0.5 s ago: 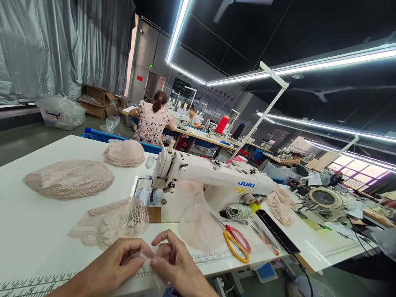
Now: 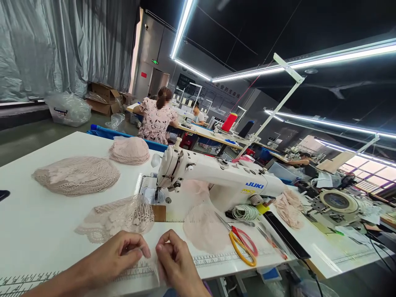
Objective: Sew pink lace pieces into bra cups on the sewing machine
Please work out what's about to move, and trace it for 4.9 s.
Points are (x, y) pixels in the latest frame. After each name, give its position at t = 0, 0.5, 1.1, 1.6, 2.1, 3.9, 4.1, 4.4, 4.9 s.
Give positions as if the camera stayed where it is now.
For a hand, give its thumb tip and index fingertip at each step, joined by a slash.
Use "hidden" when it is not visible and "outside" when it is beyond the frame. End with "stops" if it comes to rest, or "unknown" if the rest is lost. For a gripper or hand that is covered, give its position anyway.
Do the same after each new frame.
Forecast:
pink lace cup piece: (118, 219) (121, 226) (137, 225) (139, 226) (141, 225) (145, 212) (147, 203) (145, 201) (142, 203)
sheer pink mesh lining piece: (147, 272) (117, 226) (133, 221) (136, 219) (138, 217) (130, 189) (132, 188) (131, 187) (129, 186)
left hand: (145, 255)/(146, 261) (148, 205)/(138, 211) (147, 200)/(143, 205) (151, 200)/(147, 206) (151, 198)/(149, 203) unknown

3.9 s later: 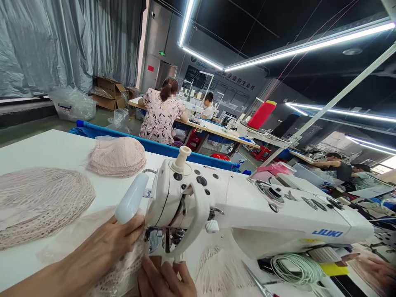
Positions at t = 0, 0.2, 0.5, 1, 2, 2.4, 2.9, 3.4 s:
pink lace cup piece: (124, 266) (130, 246) (126, 246) (119, 250) (123, 246) (123, 240) (124, 236) (125, 230)
sheer pink mesh lining piece: (90, 239) (92, 238) (88, 239) (84, 237) (86, 241) (85, 242) (85, 236) (92, 227)
right hand: (148, 280)/(143, 271) (146, 284)/(142, 280) outside/(142, 287) outside/(139, 284) outside/(137, 282) (143, 292)/(143, 269) outside/(141, 270) outside/(144, 259)

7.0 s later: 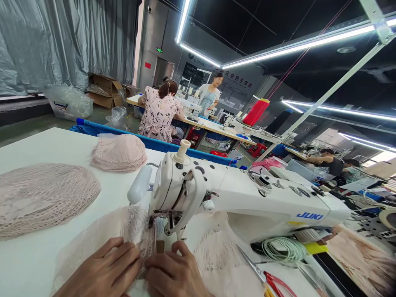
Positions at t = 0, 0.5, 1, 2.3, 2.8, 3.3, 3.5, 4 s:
pink lace cup piece: (131, 235) (133, 232) (132, 224) (133, 219) (132, 213) (135, 281) (136, 283) (130, 279)
sheer pink mesh lining piece: (99, 239) (98, 238) (103, 230) (108, 221) (111, 210) (126, 296) outside (112, 294)
left hand: (136, 282)/(146, 270) (146, 280)/(150, 261) (129, 268)/(152, 251) (147, 261)/(148, 248) (145, 259)/(149, 238) (121, 279)/(138, 250) (126, 256)/(133, 251) (138, 238)/(135, 244)
right hand: (151, 266)/(152, 278) (151, 268)/(153, 278) (153, 294)/(153, 243) (155, 294)/(153, 246) (150, 286)/(153, 245) (155, 267)/(149, 261) (160, 266)/(155, 264) (154, 273)/(150, 262)

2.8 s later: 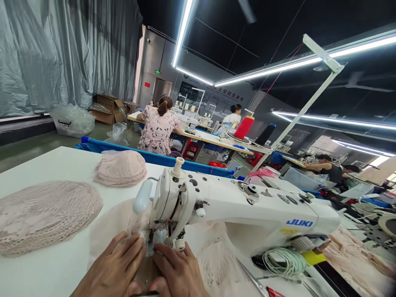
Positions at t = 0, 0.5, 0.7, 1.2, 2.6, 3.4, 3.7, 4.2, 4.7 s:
pink lace cup piece: (133, 227) outside outside (130, 295) (139, 251) (139, 247) (139, 241) (138, 229) (141, 232)
sheer pink mesh lining piece: (113, 224) outside outside outside (120, 244) (119, 247) (119, 242) (125, 225) (124, 232)
left hand: (144, 277)/(149, 254) outside/(138, 266) (126, 273)/(133, 268) (138, 253)/(135, 259) (133, 276)/(145, 284) (137, 286)/(146, 290) unknown
right hand: (151, 296)/(153, 259) (155, 283)/(149, 277) (159, 281)/(155, 280) (154, 286)/(150, 275) (155, 283)/(152, 291) (156, 279)/(150, 295) outside/(152, 281) (146, 273)/(153, 246) (158, 264)/(172, 265)

